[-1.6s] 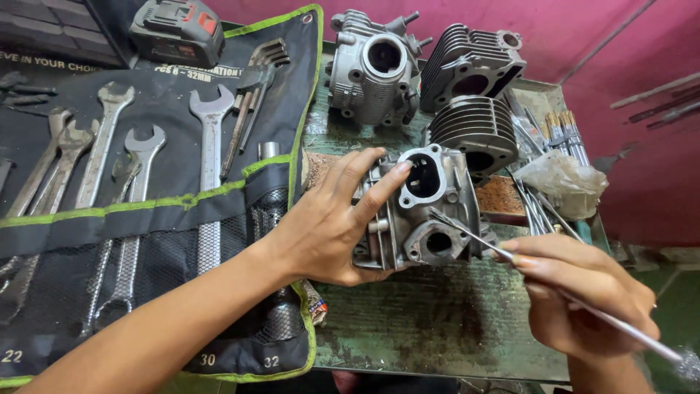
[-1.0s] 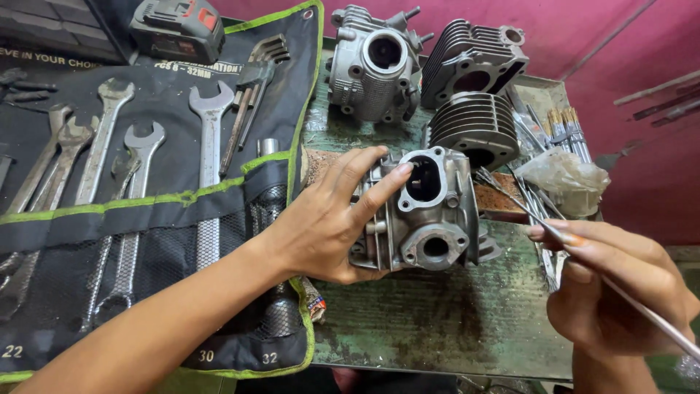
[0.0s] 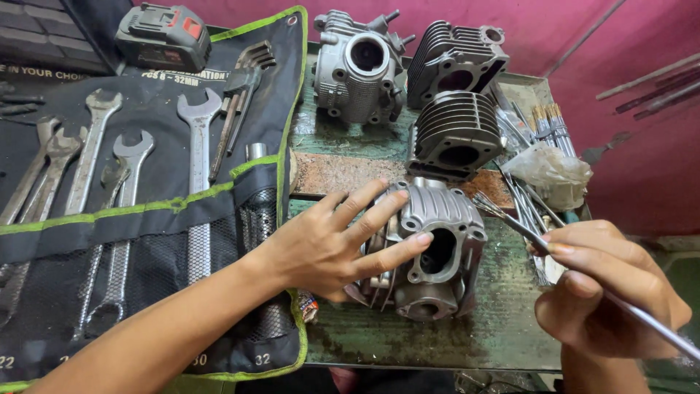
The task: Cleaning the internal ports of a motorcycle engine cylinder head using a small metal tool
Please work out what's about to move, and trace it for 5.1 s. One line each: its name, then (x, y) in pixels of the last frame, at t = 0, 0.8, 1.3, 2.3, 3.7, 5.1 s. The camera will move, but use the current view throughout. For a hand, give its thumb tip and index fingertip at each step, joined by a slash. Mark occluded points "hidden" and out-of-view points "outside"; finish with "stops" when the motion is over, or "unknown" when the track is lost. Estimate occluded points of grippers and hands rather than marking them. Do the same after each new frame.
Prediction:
silver cylinder head with oval port: (421, 250) (413, 230) (414, 226) (417, 230) (419, 233) (415, 228)
thin silver-handled brush: (585, 278) (529, 312) (541, 292) (561, 306) (535, 278) (556, 282)
left hand: (365, 265)/(424, 240) (359, 276)/(405, 206) (347, 281)/(402, 195) (360, 274)/(408, 202) (365, 276)/(411, 208) (362, 267)/(405, 200)
right hand: (580, 277)/(570, 252) (521, 328)/(516, 293) (531, 304)/(526, 278) (525, 298)/(514, 278) (474, 267)/(513, 277) (519, 276)/(538, 271)

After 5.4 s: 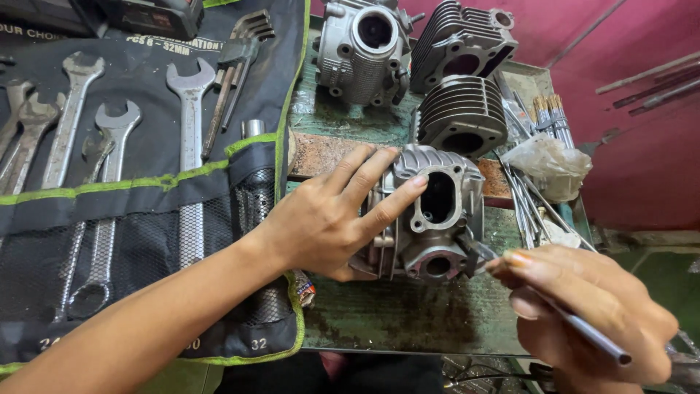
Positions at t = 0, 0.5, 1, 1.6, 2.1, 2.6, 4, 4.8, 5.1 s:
silver cylinder head with oval port: (423, 213) (427, 221) (425, 219) (421, 213) (428, 220) (423, 213) (417, 194) (379, 147) (384, 154)
thin silver-handled brush: (541, 298) (558, 275) (564, 273) (544, 283) (523, 281) (562, 278) (462, 284) (465, 262) (494, 238)
left hand: (378, 270)/(419, 182) (365, 248)/(425, 192) (374, 249)/(423, 192) (386, 274)/(417, 181) (376, 248)/(426, 194) (383, 268)/(416, 179) (409, 261)/(392, 144) (383, 204)/(341, 103) (386, 219)/(349, 109)
right hand: (518, 289)/(524, 261) (539, 268)/(527, 264) (526, 260)/(552, 258) (544, 283)/(577, 231) (483, 276)/(507, 257) (519, 261)/(552, 263) (442, 298)/(461, 275) (454, 282)/(468, 261) (492, 251)/(492, 240)

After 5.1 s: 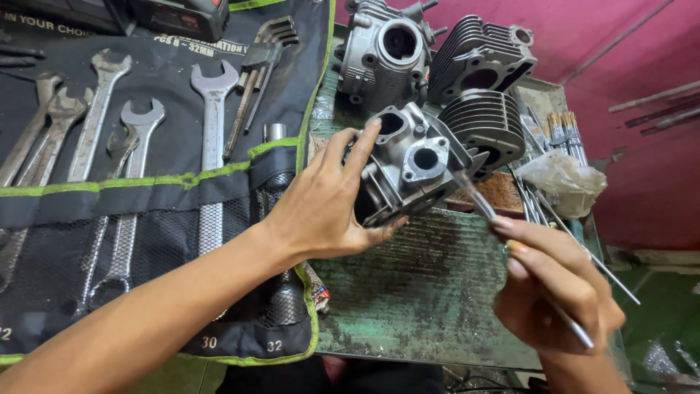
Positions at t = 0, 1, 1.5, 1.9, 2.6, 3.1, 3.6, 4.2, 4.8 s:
thin silver-handled brush: (520, 254) (484, 243) (481, 245) (509, 243) (505, 232) (484, 237) (509, 240) (529, 233) (555, 243)
left hand: (406, 228)/(375, 119) (402, 226)/(387, 125) stops
right hand: (517, 266)/(517, 255) (485, 269)/(477, 242) (471, 267)/(476, 246) (483, 245)/(509, 234) (493, 239)/(509, 225) (472, 254)/(483, 236) (502, 237)/(508, 250) (529, 238)/(535, 225) (552, 252)/(558, 240)

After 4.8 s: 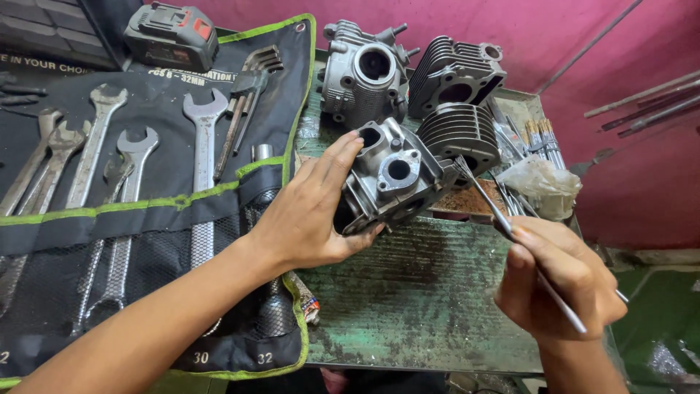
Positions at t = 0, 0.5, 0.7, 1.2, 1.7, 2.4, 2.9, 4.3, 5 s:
thin silver-handled brush: (516, 241) (497, 235) (506, 241) (513, 249) (508, 241) (475, 230) (467, 219) (425, 222) (436, 220)
left hand: (381, 234)/(360, 141) (381, 233)/(360, 140) (382, 232)/(361, 140) (381, 233)/(361, 140) (383, 231)/(361, 138) (375, 205)/(347, 129) (375, 197)/(343, 128) (367, 188)/(350, 125) (364, 187)/(349, 122)
right hand: (513, 249)/(520, 238) (498, 244)/(497, 232) (506, 255)/(506, 237) (511, 256)/(507, 241) (507, 246)/(504, 233) (471, 234)/(468, 218) (467, 224)/(460, 211) (423, 240)/(413, 211) (431, 235)/(422, 210)

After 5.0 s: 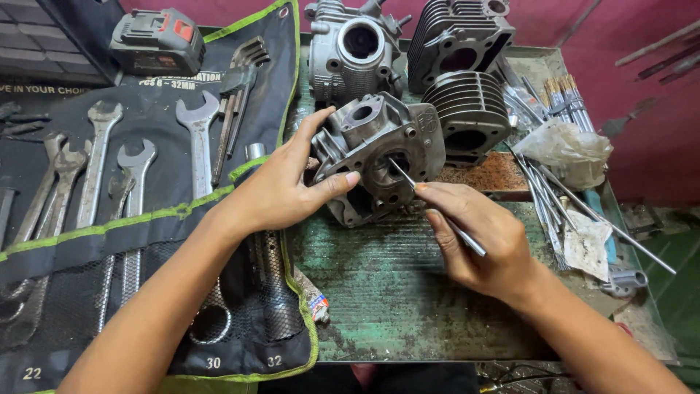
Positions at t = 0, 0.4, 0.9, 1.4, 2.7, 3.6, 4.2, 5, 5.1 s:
thin silver-handled brush: (435, 206) (430, 220) (425, 221) (421, 229) (430, 226) (428, 226) (430, 221) (442, 218) (435, 229)
right hand: (432, 222)/(419, 196) (427, 232)/(416, 207) (426, 235)/(413, 210) (421, 246)/(410, 219) (429, 242)/(417, 215) (428, 240)/(416, 214) (425, 241)/(415, 214) (441, 233)/(432, 212) (438, 238)/(429, 217)

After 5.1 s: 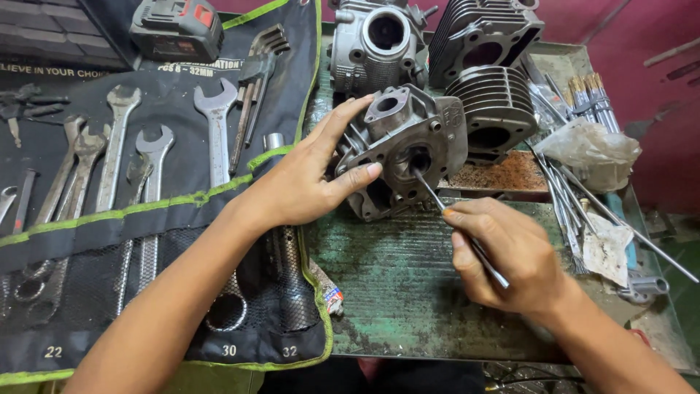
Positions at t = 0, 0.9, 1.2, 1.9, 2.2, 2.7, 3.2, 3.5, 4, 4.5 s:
thin silver-handled brush: (459, 227) (465, 212) (457, 222) (452, 218) (438, 220) (467, 213) (444, 217) (450, 227) (445, 219) (464, 213)
left hand: (376, 171)/(373, 99) (377, 169)/(369, 112) (375, 166)/(360, 122) stops
right hand: (462, 235)/(453, 214) (458, 226)/(455, 206) (455, 229)/(447, 210) (449, 229)/(442, 206) (436, 242)/(429, 215) (470, 219)/(465, 203) (443, 235)/(437, 208) (447, 235)/(441, 214) (446, 231)/(437, 207) (463, 222)/(454, 204)

